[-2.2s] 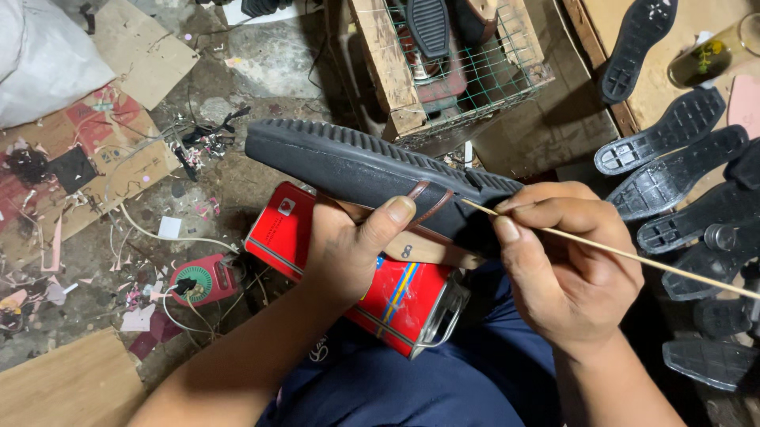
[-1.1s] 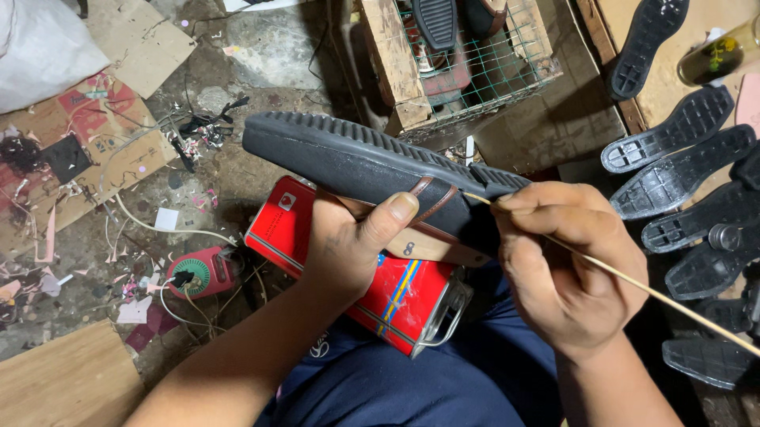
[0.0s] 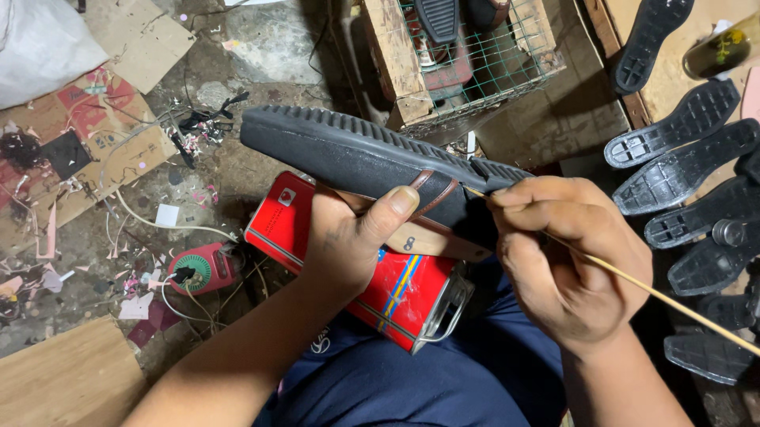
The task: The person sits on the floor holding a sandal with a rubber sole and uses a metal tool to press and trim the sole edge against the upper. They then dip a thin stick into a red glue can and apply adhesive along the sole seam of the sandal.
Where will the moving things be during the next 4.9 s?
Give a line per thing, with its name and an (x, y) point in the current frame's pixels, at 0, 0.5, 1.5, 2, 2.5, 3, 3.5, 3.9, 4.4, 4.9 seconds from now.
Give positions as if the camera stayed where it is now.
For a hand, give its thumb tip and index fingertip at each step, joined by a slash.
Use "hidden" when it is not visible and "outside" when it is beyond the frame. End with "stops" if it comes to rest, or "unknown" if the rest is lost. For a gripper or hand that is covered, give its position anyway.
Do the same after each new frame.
black shoe on wooden last: (386, 176) (386, 175) (386, 176) (385, 177) (385, 177) (388, 179) (367, 178) (367, 177) (372, 178) (385, 175)
thin wooden glue stick: (615, 272) (581, 303) (618, 251) (623, 176) (616, 212) (695, 288) (550, 355) (519, 336) (559, 336) (684, 359)
left hand: (405, 197)/(422, 178) (407, 196)/(424, 178) (407, 199)/(420, 176) (411, 198)/(427, 177) (411, 199)/(421, 175) (400, 192)/(411, 171) (376, 191)/(380, 165) (379, 196)/(387, 176) (386, 197)/(394, 171) (403, 192)/(411, 169)
right hand: (511, 219)/(522, 206) (481, 224)/(504, 215) (522, 190)/(530, 163) (482, 175)/(483, 154) (478, 184)/(479, 153) (653, 282)/(657, 274) (489, 326)/(492, 316) (476, 316)/(481, 309) (494, 317)/(497, 310) (646, 358)/(648, 346)

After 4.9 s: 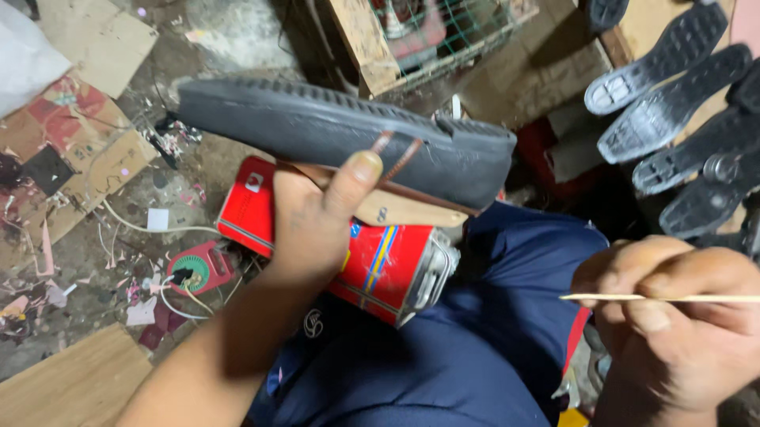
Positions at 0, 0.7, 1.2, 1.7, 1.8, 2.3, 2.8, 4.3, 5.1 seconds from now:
thin wooden glue stick: (677, 298) (607, 190) (596, 196) (595, 204) (592, 212) (595, 207) (589, 242) (560, 257) (647, 246)
left hand: (372, 159)/(380, 135) (378, 167)/(388, 143) (379, 169)/(386, 143) (378, 172)/(390, 147) (378, 173)/(391, 147) (379, 174)/(393, 150) (383, 172)/(400, 150) (388, 173)/(402, 149) (375, 170)/(394, 143)
right hand: (639, 302)/(640, 289) (498, 169)/(521, 159) (486, 166)/(507, 159) (476, 167)/(500, 158) (472, 167)/(496, 158) (478, 168)/(503, 160) (459, 170)/(493, 164) (455, 178)/(488, 172) (539, 194)/(579, 183)

